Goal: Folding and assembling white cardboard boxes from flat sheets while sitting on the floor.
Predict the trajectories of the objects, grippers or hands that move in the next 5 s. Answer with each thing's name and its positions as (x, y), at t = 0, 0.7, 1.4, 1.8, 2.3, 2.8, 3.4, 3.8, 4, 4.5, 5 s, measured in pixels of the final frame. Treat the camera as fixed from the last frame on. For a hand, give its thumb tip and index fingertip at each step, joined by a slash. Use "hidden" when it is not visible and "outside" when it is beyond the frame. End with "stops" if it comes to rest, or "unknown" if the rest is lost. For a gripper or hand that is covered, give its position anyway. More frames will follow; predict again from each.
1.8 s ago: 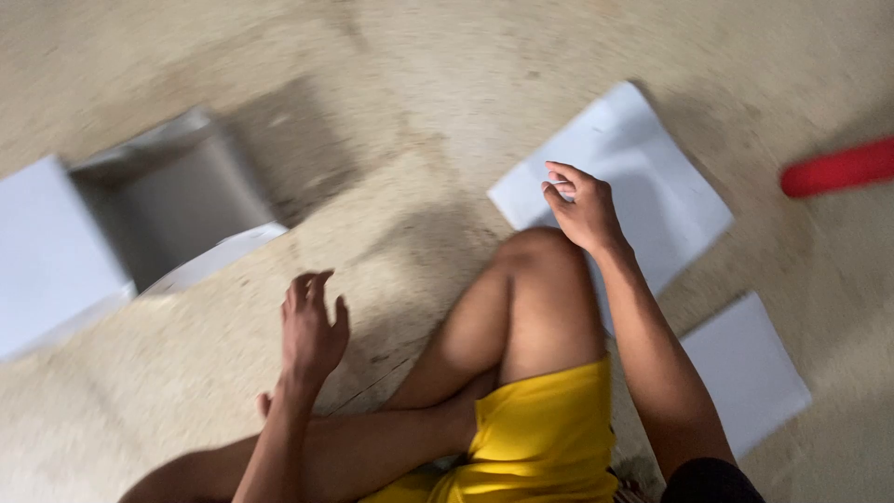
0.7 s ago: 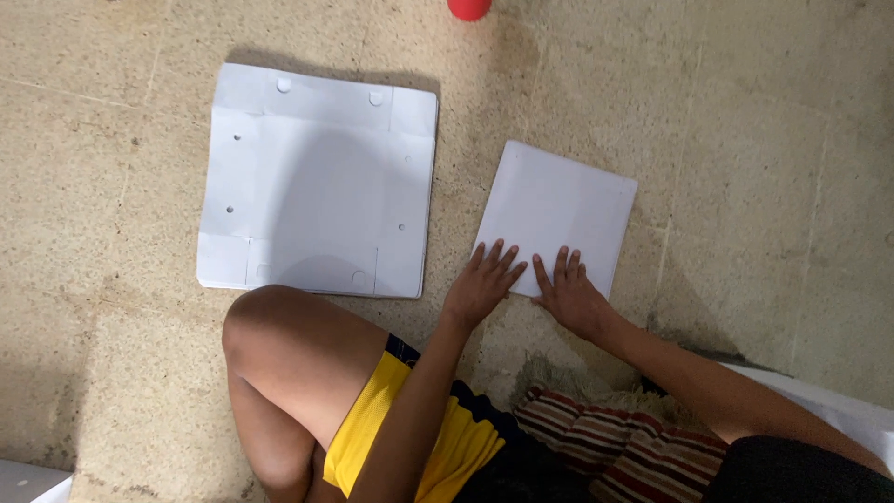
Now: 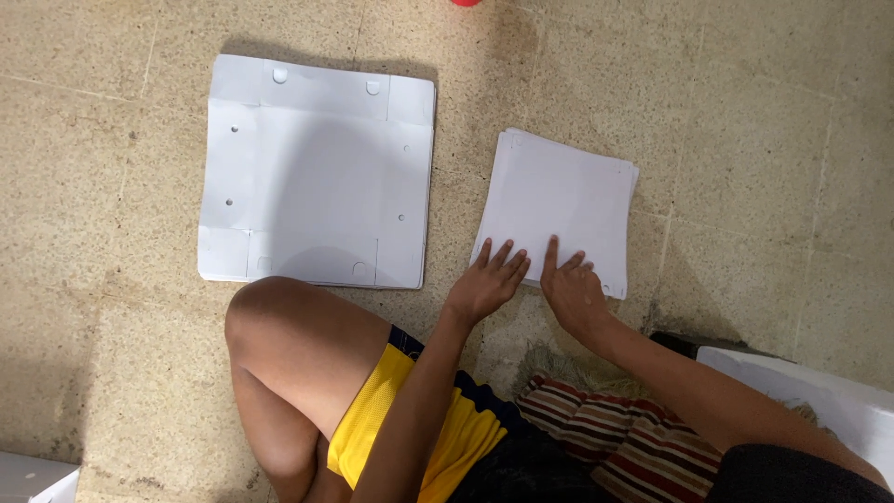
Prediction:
small white cardboard lid sheet: (559, 212) (478, 115) (142, 442) (164, 453) (148, 458) (136, 473) (124, 488) (104, 495) (102, 499) outside outside
left hand: (506, 281)/(528, 258) (277, 390)/(247, 350) outside outside (209, 501)/(210, 500) (229, 483)/(224, 477) (215, 476)/(209, 468) outside/(182, 501) outside outside outside
right hand: (565, 285)/(556, 237) (520, 185)/(515, 138) (178, 404)/(206, 393) (172, 424)/(201, 381) (170, 428)/(201, 408) (185, 458)/(188, 423) (195, 452)/(194, 428) (188, 443)/(201, 431) (182, 453)/(198, 447) (165, 468)/(181, 466) (95, 422)/(74, 391)

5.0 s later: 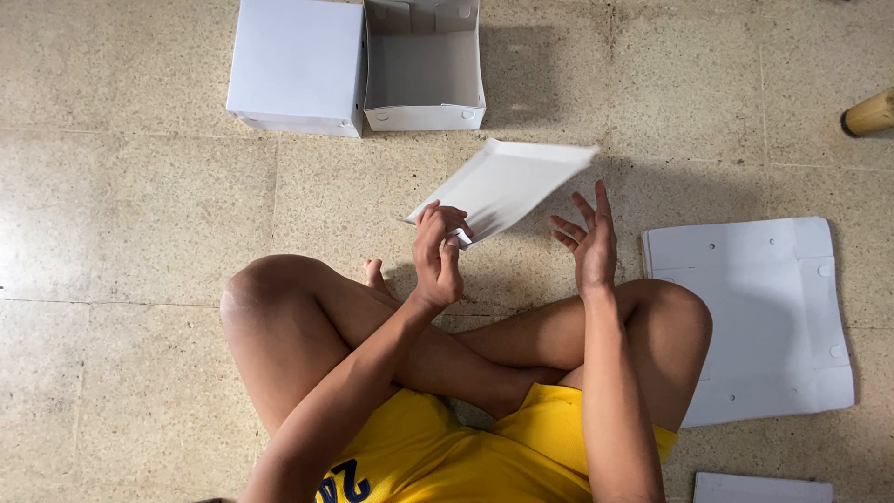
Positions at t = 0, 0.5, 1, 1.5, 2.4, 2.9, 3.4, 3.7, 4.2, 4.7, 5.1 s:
small white cardboard lid sheet: (500, 187) (533, 207) (499, 195) (500, 187) (507, 187) (501, 193) (504, 192) (511, 196) (488, 231) (475, 210) (459, 199)
left hand: (454, 235)/(472, 238) (454, 201)/(457, 203) (436, 216)/(414, 195) (481, 239)/(424, 195) (471, 234)/(450, 217) (462, 238)/(442, 218) (468, 236)/(442, 215) (476, 252)/(455, 229) (477, 346)/(491, 296) (494, 285)/(500, 274) (503, 266)/(505, 260)
right hand: (597, 212)/(599, 186) (637, 234)/(606, 203) (575, 233)/(580, 213) (526, 254)/(574, 204) (559, 233)/(580, 209) (544, 236)/(562, 212) (548, 234)/(571, 209) (560, 231)/(579, 213) (561, 234)/(567, 232) (514, 259)/(514, 248) (530, 245)/(522, 250)

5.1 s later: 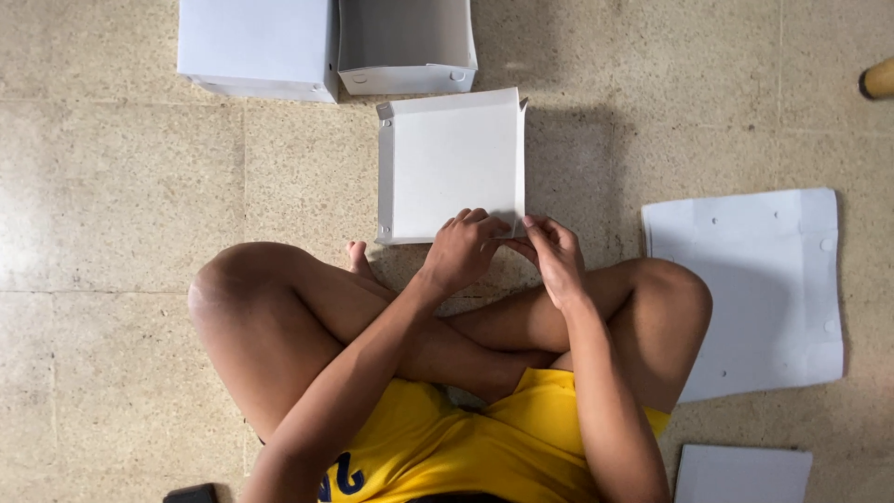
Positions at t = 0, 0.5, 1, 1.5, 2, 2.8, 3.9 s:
right hand: (529, 219)/(521, 224) (529, 215)/(522, 234) (520, 225)/(515, 227) (520, 227)/(516, 226) (520, 231)/(518, 227) (515, 232)/(516, 230) (513, 239)/(511, 230)

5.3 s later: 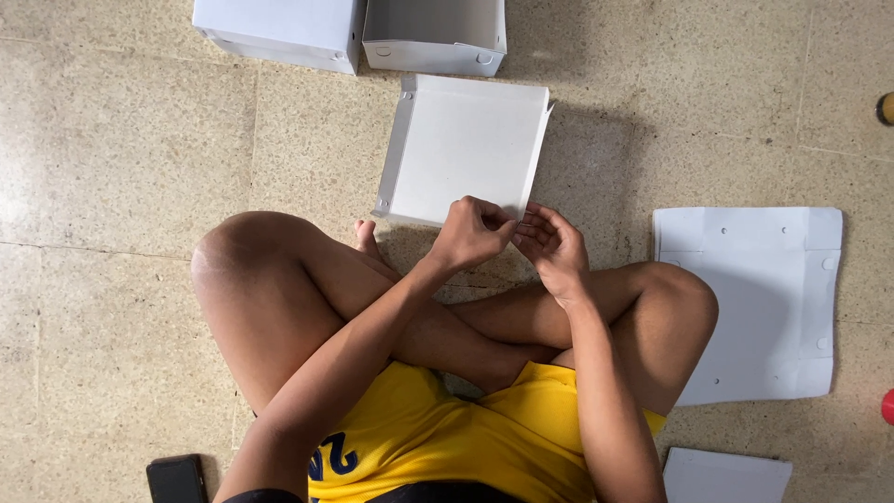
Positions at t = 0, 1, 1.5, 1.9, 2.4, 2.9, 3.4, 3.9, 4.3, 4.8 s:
small white cardboard lid sheet: (464, 154) (533, 156) (523, 139) (523, 144) (521, 149) (525, 148) (531, 159) (556, 156) (509, 161) (462, 156)
left hand: (510, 228)/(512, 229) (489, 201)/(487, 204) (470, 180)/(438, 143) (472, 187)/(444, 158) (472, 197)/(455, 169) (487, 207)/(458, 198) (498, 224)/(467, 231) (509, 213)/(492, 173) (537, 238)/(545, 209) (532, 220)/(538, 218)
right hand: (513, 242)/(528, 206) (599, 211)/(644, 186) (585, 202)/(601, 182) (577, 201)/(604, 177) (573, 201)/(592, 180) (586, 202)/(600, 179) (596, 204)/(609, 182) (632, 211)/(646, 194) (575, 220)/(589, 195) (523, 221)/(550, 186)

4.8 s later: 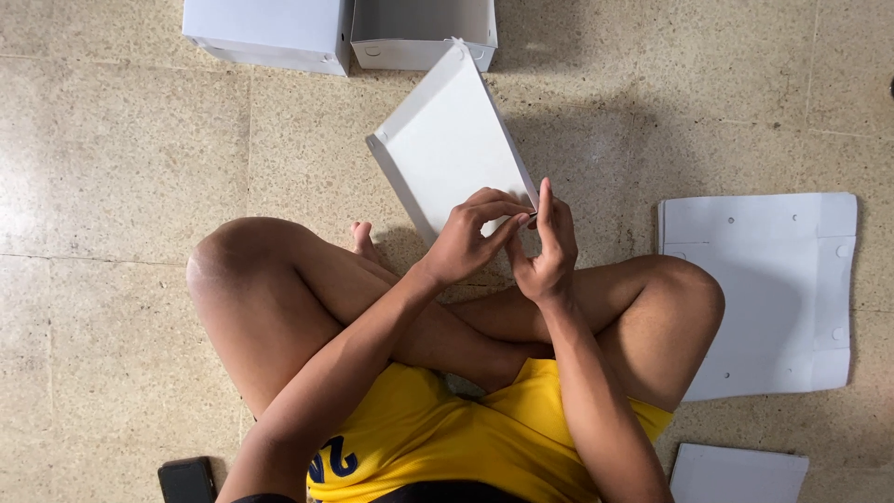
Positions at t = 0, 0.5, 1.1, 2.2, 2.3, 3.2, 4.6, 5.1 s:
small white cardboard lid sheet: (453, 156) (450, 149) (448, 145) (455, 194) (456, 198) (451, 196) (443, 201) (445, 216)
left hand: (525, 219)/(531, 216) (517, 210)/(521, 203) (513, 206)/(524, 198) (534, 200)/(542, 190) (537, 200)/(544, 189) (531, 191)/(540, 187) (532, 193)/(532, 188) (537, 207)/(535, 202)
right hand: (517, 221)/(542, 184) (526, 219)/(548, 198) (542, 210)/(541, 212) (551, 196)/(549, 192) (552, 195)/(549, 191) (549, 195)/(546, 192) (538, 197)/(539, 191) (542, 218)/(545, 208)

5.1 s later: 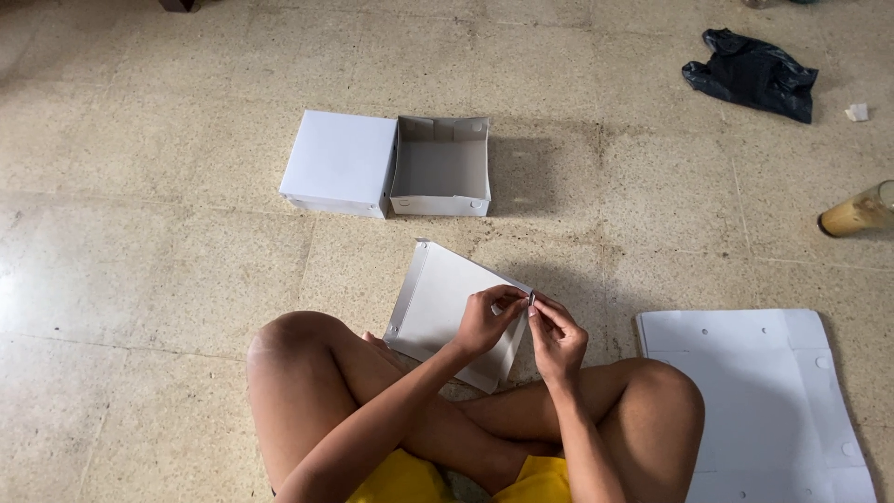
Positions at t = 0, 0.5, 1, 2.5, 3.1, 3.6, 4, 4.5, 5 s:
small white cardboard lid sheet: (453, 312) (445, 305) (442, 302) (475, 276) (492, 258) (486, 248) (487, 248) (488, 246) (492, 252)
left hand: (526, 303)/(525, 300) (520, 299)/(522, 295) (513, 296)/(516, 293) (501, 335)/(497, 312) (443, 310)/(446, 301) (436, 297)/(442, 297) (436, 293)/(441, 293) (441, 298)/(441, 299) (496, 306)/(495, 294)
right hand: (530, 311)/(532, 304) (526, 310)/(526, 301) (524, 307)/(528, 280) (530, 333)/(531, 335) (529, 320)/(536, 323) (532, 309)/(531, 308) (532, 309)/(532, 306) (532, 307)/(531, 304) (514, 302)/(532, 278)

